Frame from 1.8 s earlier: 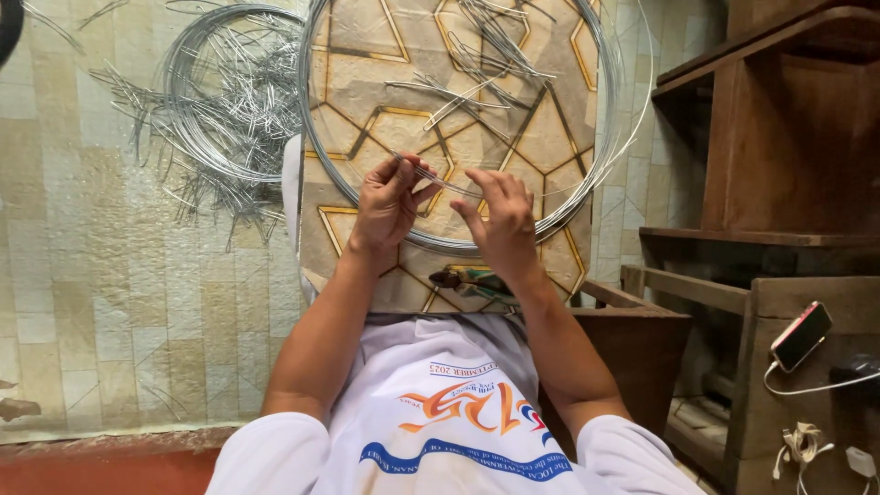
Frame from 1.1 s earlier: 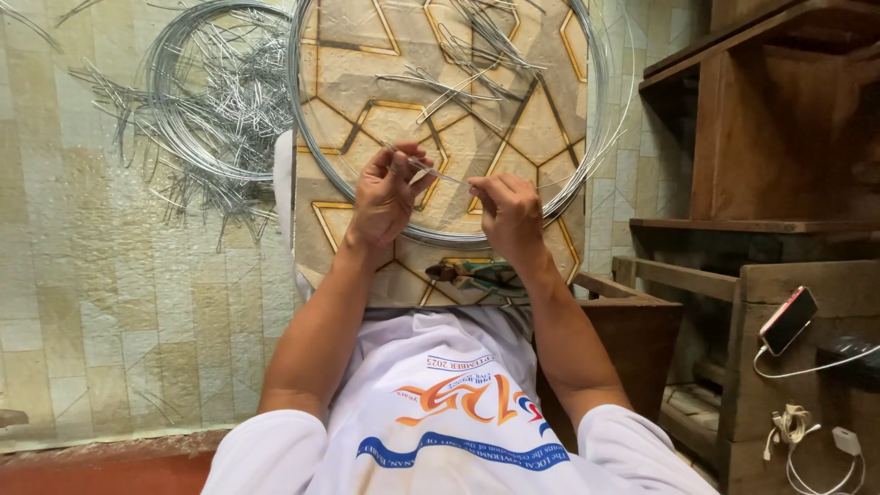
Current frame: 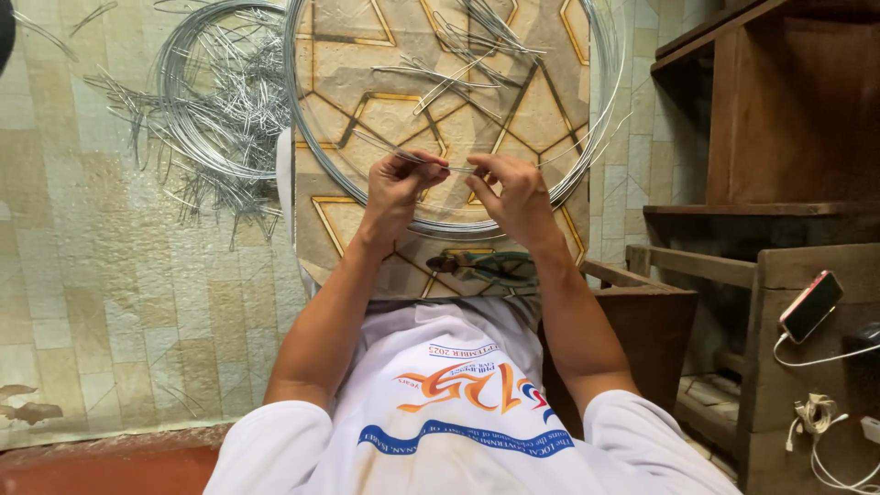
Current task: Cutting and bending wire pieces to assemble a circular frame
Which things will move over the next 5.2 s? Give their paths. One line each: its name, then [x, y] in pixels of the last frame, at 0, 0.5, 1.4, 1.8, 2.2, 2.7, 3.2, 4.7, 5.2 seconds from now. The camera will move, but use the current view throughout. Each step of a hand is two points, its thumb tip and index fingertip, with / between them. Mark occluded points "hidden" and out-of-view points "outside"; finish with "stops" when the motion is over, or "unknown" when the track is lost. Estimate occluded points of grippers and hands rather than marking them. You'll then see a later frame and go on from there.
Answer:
small bunch of short wire pieces: [410, 159] [410, 155] [410, 161] [424, 189] [354, 132] [437, 135] [472, 136] stops
single short wire piece: hidden hidden [458, 170] [453, 187] [423, 184] [446, 190] [425, 184] stops
left hand: [439, 166]/[436, 160] [438, 165]/[436, 160] [441, 168]/[439, 164] [459, 193]/[467, 187] [365, 133]/[366, 125] [445, 158]/[455, 143] [471, 181]/[479, 180] [475, 186]/[479, 182] [475, 185]/[467, 189]
right hand: [466, 179]/[465, 162] [472, 175]/[466, 171] [469, 172]/[467, 170] [467, 176]/[465, 175] [467, 177]/[466, 179] [471, 175]/[470, 173] [481, 176]/[484, 168] [461, 180]/[526, 155] [473, 173]/[539, 156]

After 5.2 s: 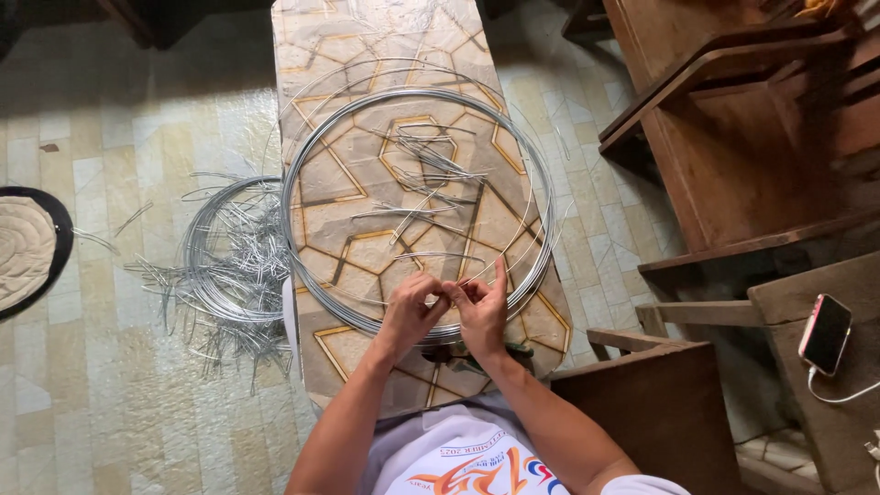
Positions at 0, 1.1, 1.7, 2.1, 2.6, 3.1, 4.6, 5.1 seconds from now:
large coil of silver wire: [418, 214] [413, 210] [411, 208] [409, 212] [408, 212] [406, 211] [404, 207] [399, 210]
single short wire piece: [401, 302] [402, 306] [397, 305] [399, 306] [401, 307] [401, 306] [432, 299] [407, 301]
left hand: [449, 295]/[443, 300] [447, 302]/[437, 300] [449, 299]/[443, 298] [451, 298]/[445, 298] [451, 298]/[446, 298] [451, 297]/[445, 296] [467, 292]/[466, 296] [441, 293]/[443, 295]
right hand: [445, 285]/[501, 258] [442, 286]/[463, 280] [450, 280]/[462, 282] [452, 279]/[460, 283] [452, 280]/[460, 283] [452, 279]/[460, 282] [512, 304]/[511, 294] [467, 328]/[473, 321]

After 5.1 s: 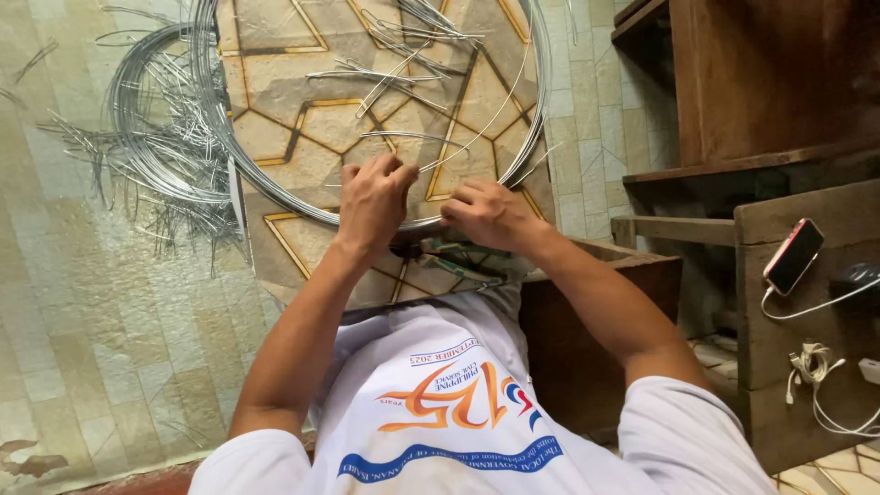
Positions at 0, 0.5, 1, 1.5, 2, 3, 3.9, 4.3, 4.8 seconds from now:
large coil of silver wire: [369, 69] [370, 83] [362, 88] stops
green-handled cutting pliers: [443, 254] [432, 251] [470, 228] [463, 213] [454, 212] stops
left hand: [414, 176]/[416, 179] [407, 189]/[408, 182] [402, 183]/[404, 181] stops
right hand: [441, 219]/[449, 212] [444, 284]/[455, 248] [489, 240]/[484, 254] [483, 227]/[481, 240] [474, 228]/[472, 242] [469, 231]/[470, 238] [467, 235]/[460, 221] [471, 235]/[459, 216] [476, 236]/[463, 219]

